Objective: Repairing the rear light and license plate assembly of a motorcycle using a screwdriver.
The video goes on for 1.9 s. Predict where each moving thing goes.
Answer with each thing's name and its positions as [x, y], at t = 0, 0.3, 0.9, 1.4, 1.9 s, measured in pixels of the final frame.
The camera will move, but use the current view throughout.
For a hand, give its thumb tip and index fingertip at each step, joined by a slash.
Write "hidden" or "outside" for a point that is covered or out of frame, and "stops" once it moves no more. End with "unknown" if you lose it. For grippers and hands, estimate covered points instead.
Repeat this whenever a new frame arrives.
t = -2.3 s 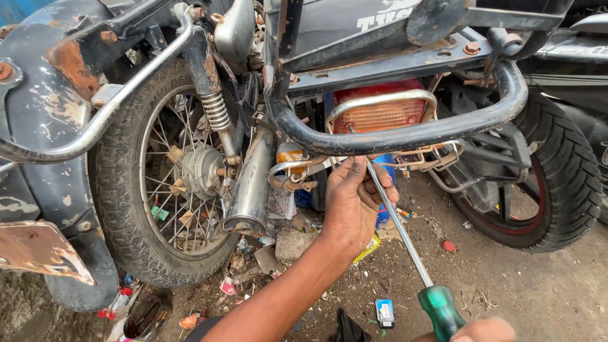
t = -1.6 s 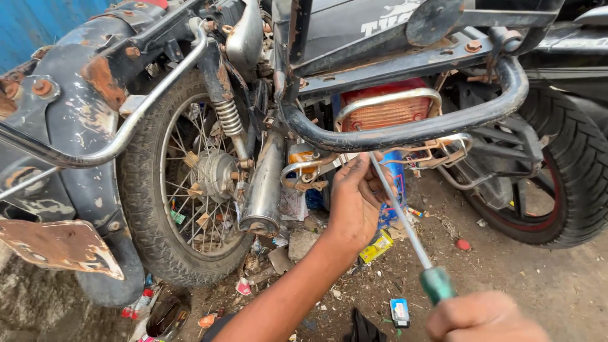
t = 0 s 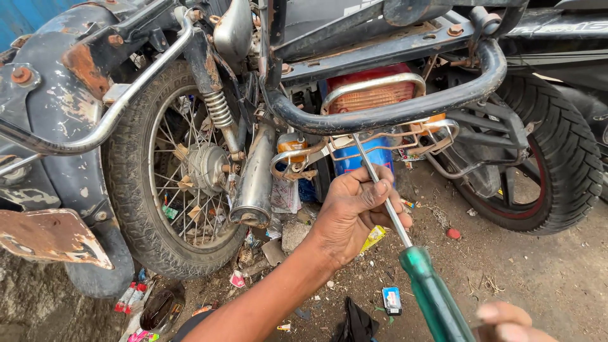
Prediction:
left hand: [384, 182]/[393, 177] [385, 184]/[403, 158] [384, 180]/[392, 171] [376, 175]/[386, 149] [373, 174]/[376, 161]

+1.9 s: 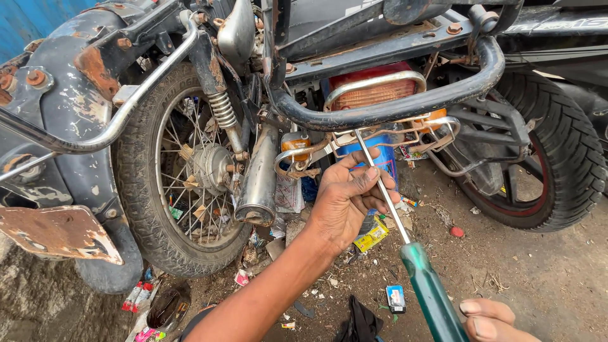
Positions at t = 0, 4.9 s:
left hand: [374, 167]/[378, 155] [361, 158]/[348, 126]
right hand: [485, 338]/[487, 315] [500, 305]/[479, 282]

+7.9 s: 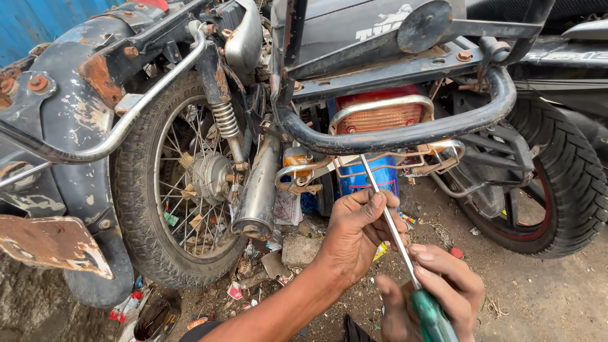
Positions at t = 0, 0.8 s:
long green-handled screwdriver: [411, 273] [432, 269]
left hand: [378, 195]/[393, 199] [384, 182]/[387, 159]
right hand: [378, 272]/[420, 268] [408, 249]/[443, 257]

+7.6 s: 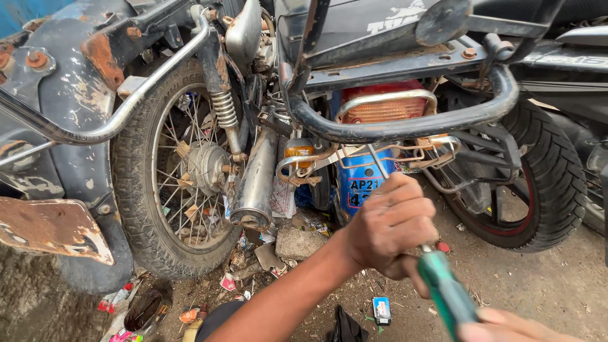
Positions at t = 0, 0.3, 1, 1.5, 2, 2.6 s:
long green-handled screwdriver: [427, 253] [408, 268] [416, 305] [393, 283] [390, 274] [398, 277]
left hand: [442, 300]/[423, 237] [412, 311]/[405, 249] [469, 314]/[408, 300] [450, 309]/[413, 296] [429, 244]/[387, 231] [434, 232]/[391, 229]
right hand: outside/[481, 340] outside outside outside/[431, 324] [414, 335]/[418, 284] outside/[430, 308]

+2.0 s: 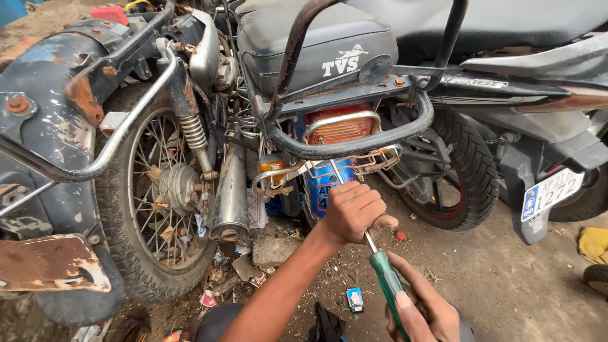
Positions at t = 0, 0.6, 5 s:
left hand: [403, 221]/[369, 216] [406, 211]/[373, 214] [394, 204]/[367, 208]
right hand: [400, 297]/[397, 258] [396, 327]/[409, 275] unknown

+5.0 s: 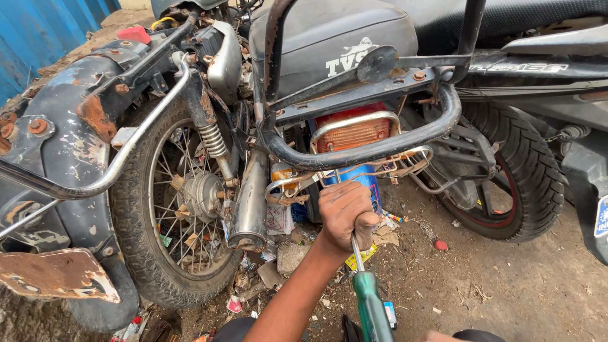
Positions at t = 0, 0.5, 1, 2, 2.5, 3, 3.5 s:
left hand: [381, 214]/[361, 216] [382, 212]/[361, 215] [380, 198]/[356, 204] [402, 244]/[372, 230] [397, 242]/[367, 230] [386, 231]/[359, 226] [384, 228]/[357, 225]

